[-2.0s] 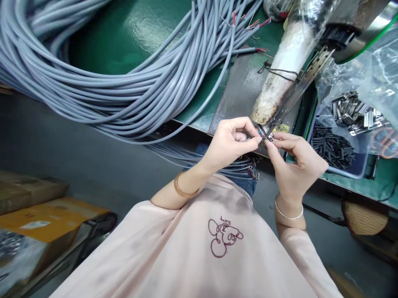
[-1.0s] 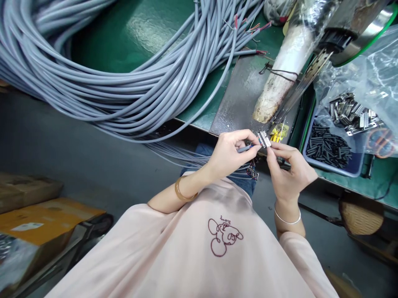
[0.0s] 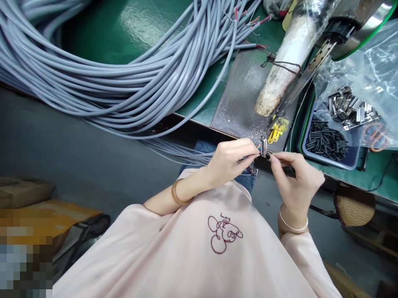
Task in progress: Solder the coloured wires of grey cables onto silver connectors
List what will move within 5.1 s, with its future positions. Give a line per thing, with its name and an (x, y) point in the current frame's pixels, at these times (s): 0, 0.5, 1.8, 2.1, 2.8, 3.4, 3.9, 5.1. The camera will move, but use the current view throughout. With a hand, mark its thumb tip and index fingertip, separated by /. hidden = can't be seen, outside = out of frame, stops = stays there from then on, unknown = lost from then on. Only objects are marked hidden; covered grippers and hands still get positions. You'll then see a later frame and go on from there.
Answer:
grey cable with coloured wires: (210, 94) (210, 94) (228, 53) (231, 129) (255, 151) (254, 148) (248, 154) (255, 152)
left hand: (258, 154)/(260, 159) (256, 160)/(256, 166) (225, 75)/(225, 75) (223, 142)/(225, 130) (261, 154)/(255, 153) (262, 150)/(253, 151) (260, 157)/(258, 156) (261, 153)/(256, 153)

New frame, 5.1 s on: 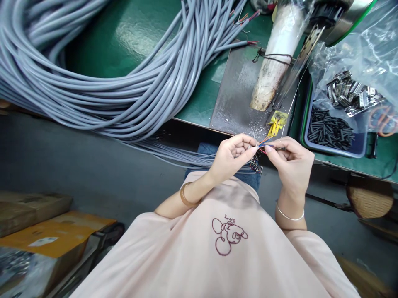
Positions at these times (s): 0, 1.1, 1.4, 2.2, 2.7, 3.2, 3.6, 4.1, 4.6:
grey cable with coloured wires: (256, 148) (254, 149) (255, 150) (248, 161) (254, 151) (254, 150) (249, 152) (254, 152) (255, 152)
left hand: (261, 149)/(257, 149) (260, 151)/(257, 152) (261, 152)/(260, 152) (256, 162)/(258, 163) (260, 153)/(257, 150) (261, 149)/(252, 151) (261, 150)/(255, 152) (267, 157)/(252, 154) (265, 159)/(251, 155)
right hand: (266, 146)/(266, 148) (271, 149)/(272, 143) (268, 149)/(270, 147) (270, 159)/(269, 160) (264, 152)/(266, 155) (270, 147)/(267, 144) (262, 150)/(263, 156) (261, 158)/(257, 155) (265, 155)/(263, 150)

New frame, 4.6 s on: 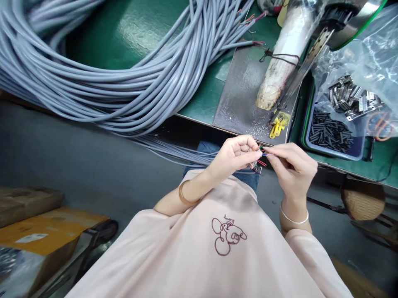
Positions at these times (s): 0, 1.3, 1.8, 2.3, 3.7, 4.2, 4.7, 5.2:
grey cable with coloured wires: (257, 151) (247, 157) (255, 160) (250, 151) (248, 148) (212, 155) (251, 151) (260, 150)
silver connector: hidden hidden hidden hidden hidden hidden (308, 149) (275, 145)
left hand: (268, 158)/(254, 154) (261, 157)/(258, 162) (269, 161)/(267, 166) (256, 148)/(248, 151) (259, 148)/(245, 148) (210, 149)/(212, 151) (259, 152)/(251, 155) (270, 155)/(265, 156)
right hand: (267, 154)/(265, 149) (308, 158)/(311, 142) (277, 165)/(280, 154) (331, 176)/(334, 154) unknown

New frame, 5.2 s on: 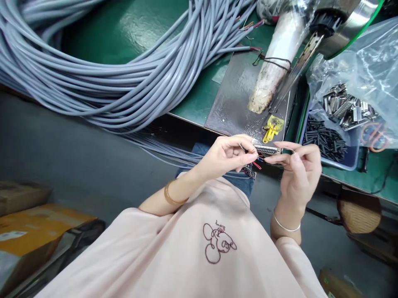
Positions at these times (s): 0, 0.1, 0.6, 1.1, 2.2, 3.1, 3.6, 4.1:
grey cable with coloured wires: (250, 154) (245, 154) (247, 144) (248, 134) (244, 134) (247, 131) (246, 131) (246, 135)
silver connector: (266, 150) (267, 151) (270, 140) (268, 133) stops
left hand: (260, 159)/(255, 160) (260, 160)/(256, 161) (258, 144)/(248, 146) (261, 133)/(249, 138) (261, 132)/(250, 137) (264, 132)/(250, 137) (264, 133)/(250, 136) (261, 135)/(252, 138)
right hand: (293, 153)/(295, 158) (300, 154)/(302, 157) (273, 146)/(278, 150) (268, 139)/(271, 147) (266, 138)/(269, 146) (266, 136)/(268, 144) (265, 136)/(267, 142) (267, 137)/(270, 145)

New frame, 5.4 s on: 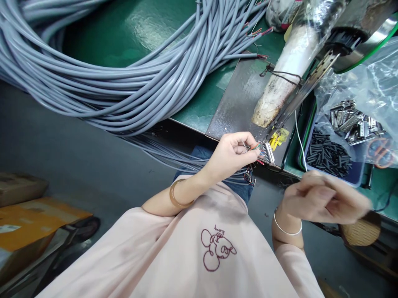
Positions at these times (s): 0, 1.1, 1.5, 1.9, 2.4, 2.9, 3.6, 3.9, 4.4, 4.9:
silver connector: (269, 152) (267, 156) (267, 146) (267, 142) (265, 143) (265, 142) (264, 146) (263, 143) (265, 140) (263, 145)
thin solder wire: (299, 139) (292, 131) (291, 126) stops
left hand: (263, 153)/(252, 155) (268, 157)/(254, 158) (266, 149)/(254, 151) (262, 144)/(254, 148) (261, 147)/(253, 149) (263, 146)/(254, 149) (260, 150)/(252, 153) (260, 146)/(252, 150) stops
right hand: (316, 178)/(315, 168) (276, 170)/(284, 171) (267, 158)/(270, 163) (267, 155)/(270, 160) (265, 156)/(268, 160) (265, 155)/(266, 158) (266, 157)/(269, 163) (265, 156)/(269, 162) (266, 152)/(269, 157) (262, 157)/(266, 162)

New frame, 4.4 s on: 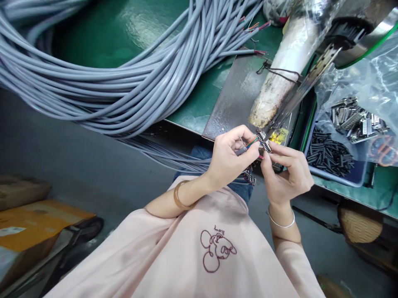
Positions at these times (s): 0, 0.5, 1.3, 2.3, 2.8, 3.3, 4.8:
silver connector: (263, 141) (262, 146) (262, 160) (263, 141) (264, 141) (262, 147) (262, 139)
thin solder wire: (290, 124) (290, 124) (300, 139) (290, 122) hidden hidden (292, 122)
left hand: (259, 144)/(252, 150) (258, 146)/(251, 152) (257, 155)/(249, 156) (256, 147)/(252, 152) (259, 147)/(253, 151) (259, 151)/(249, 152) (256, 148)/(254, 151)
right hand: (264, 152)/(267, 158) (260, 157)/(265, 164) (319, 183)/(344, 187) (264, 153)/(267, 158) (264, 153)/(267, 158) unknown

